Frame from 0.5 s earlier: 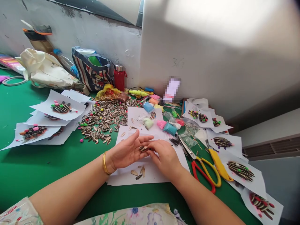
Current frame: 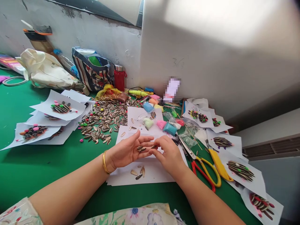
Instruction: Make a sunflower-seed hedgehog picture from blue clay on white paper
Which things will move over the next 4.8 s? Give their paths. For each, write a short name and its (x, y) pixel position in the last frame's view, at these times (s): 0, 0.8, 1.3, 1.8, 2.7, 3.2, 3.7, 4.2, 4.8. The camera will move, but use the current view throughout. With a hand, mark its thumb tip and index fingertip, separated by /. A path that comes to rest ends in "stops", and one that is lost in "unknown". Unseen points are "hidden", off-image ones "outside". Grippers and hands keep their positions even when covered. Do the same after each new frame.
left hand: (141, 130)/(154, 139) (147, 139)/(146, 144) (145, 135)/(144, 140) (145, 135)/(144, 139) (139, 131)/(155, 139) (152, 145)/(148, 152) (148, 139)/(146, 147) (141, 130)/(141, 137) (141, 130)/(141, 137)
right hand: (152, 148)/(153, 147) (157, 145)/(155, 147) (155, 148)/(154, 151) (153, 148)/(153, 151) (143, 155)/(142, 150) (154, 147)/(149, 140) (154, 147)/(149, 146) (149, 150)/(148, 151) (147, 149)/(147, 151)

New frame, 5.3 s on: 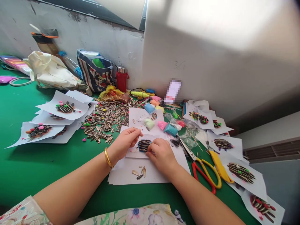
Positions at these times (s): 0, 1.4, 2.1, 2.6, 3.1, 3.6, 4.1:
bag of pale green clay: (150, 124) (150, 124) (150, 124) (150, 124) (150, 124) (148, 122) (158, 134)
left hand: (143, 130)/(142, 136) (132, 160)/(131, 164) (126, 124)/(132, 124) (132, 119)/(132, 119) (145, 117)/(143, 118) (141, 116)/(139, 119) (152, 133)/(148, 136)
right hand: (148, 151)/(149, 151) (161, 142)/(155, 140) (161, 142)/(155, 140) (161, 141)/(155, 140) (161, 141)/(155, 140) (161, 140)/(159, 132) (156, 142)/(160, 130)

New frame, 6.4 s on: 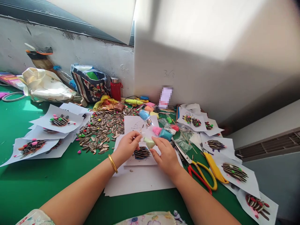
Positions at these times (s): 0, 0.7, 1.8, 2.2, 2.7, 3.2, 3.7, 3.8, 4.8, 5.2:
bag of pale green clay: (150, 142) (139, 130) stops
bag of pink clay: (156, 131) (155, 130) (157, 149) (155, 147) (155, 149) (156, 148) (153, 149) (153, 149) (156, 151) (156, 153)
left hand: (142, 136)/(142, 139) (136, 134)/(137, 132) (147, 147)/(148, 147) (145, 143)/(151, 142) (150, 149)/(151, 148) (148, 150)/(151, 145) (149, 150)/(148, 149) (149, 150)/(148, 150) (147, 147)/(147, 150) (150, 151)/(150, 150)
right hand: (152, 149)/(152, 138) (154, 134)/(157, 128) (154, 148)/(155, 148) (151, 152)/(154, 143) (154, 150)/(151, 148) (153, 149)/(153, 147) (153, 150)/(151, 148) (152, 150)/(151, 149) (153, 153)/(152, 145) (154, 153)/(150, 150)

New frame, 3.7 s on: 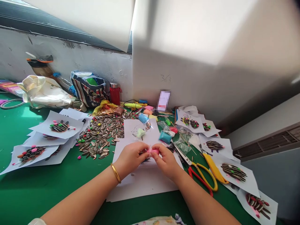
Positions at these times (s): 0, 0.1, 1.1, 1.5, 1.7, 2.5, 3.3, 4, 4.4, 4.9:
bag of pink clay: (154, 152) (154, 152) (156, 153) (157, 156) (157, 156) (158, 154) (160, 146) (155, 131) stops
small pinch of pink clay: hidden hidden hidden hidden hidden hidden (143, 140) (146, 147) (150, 145) (150, 147)
left hand: (149, 153)/(148, 152) (149, 153)/(148, 153) (148, 150)/(148, 153) (150, 154)/(151, 153) (149, 152)/(149, 155) (149, 150)/(149, 154) (144, 141)/(145, 142) (148, 145)/(147, 149) (151, 148)/(153, 146) (154, 154)/(153, 159)
right hand: (153, 153)/(151, 151) (153, 153)/(151, 152) (153, 155)/(152, 148) (154, 155)/(150, 153) (154, 155)/(151, 154) (155, 154)/(152, 151) (159, 150)/(157, 140) (157, 149)/(154, 139) (154, 154)/(151, 143) (153, 156)/(149, 151)

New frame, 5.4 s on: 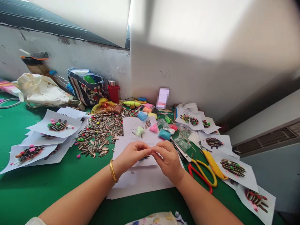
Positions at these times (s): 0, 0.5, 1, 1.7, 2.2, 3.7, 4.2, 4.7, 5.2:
tiny pink clay ball: hidden (152, 150) (153, 147) (154, 150) (152, 149) (135, 155) (138, 154) (140, 153) (142, 153)
small pinch of pink clay: (149, 147) (149, 149) (150, 145) (149, 146) (146, 142) hidden hidden hidden (130, 131)
left hand: (153, 150)/(151, 153) (152, 149)/(149, 153) (151, 146)/(152, 147) (151, 147)/(149, 148) (147, 142)/(148, 144) (137, 136)/(138, 137) (136, 136)/(137, 137) (140, 137)/(141, 140) (128, 130)/(129, 128)
right hand: (154, 153)/(150, 149) (155, 151)/(152, 150) (156, 149)/(151, 145) (154, 150)/(155, 153) (154, 151)/(152, 150) (134, 171)/(133, 152) (136, 168)/(134, 153) (141, 159)/(138, 158) (144, 152)/(143, 153)

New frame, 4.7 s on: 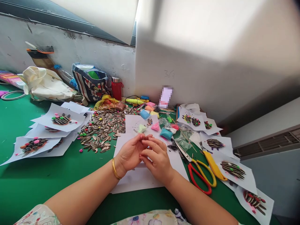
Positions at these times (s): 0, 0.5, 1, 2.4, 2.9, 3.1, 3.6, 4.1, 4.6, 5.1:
small pinch of pink clay: hidden (133, 129) (133, 129) (136, 128) (139, 130) (139, 133) (149, 146) (151, 145) (154, 143) (156, 142)
left hand: (143, 135)/(144, 137) (131, 127)/(132, 125) (132, 128)/(133, 126) (134, 128)/(136, 126) (137, 130)/(139, 127) (139, 131)/(140, 133) (149, 140)/(153, 147) (127, 128)/(144, 128) (128, 127)/(145, 129) (122, 123)/(139, 123)
right hand: (142, 156)/(140, 155) (146, 150)/(145, 151) (142, 151)/(141, 151) (142, 151)/(140, 151) (148, 148)/(144, 146) (152, 147)/(147, 142) (153, 149)/(149, 145) (137, 165)/(133, 152) (139, 162)/(132, 154) (156, 144)/(154, 142)

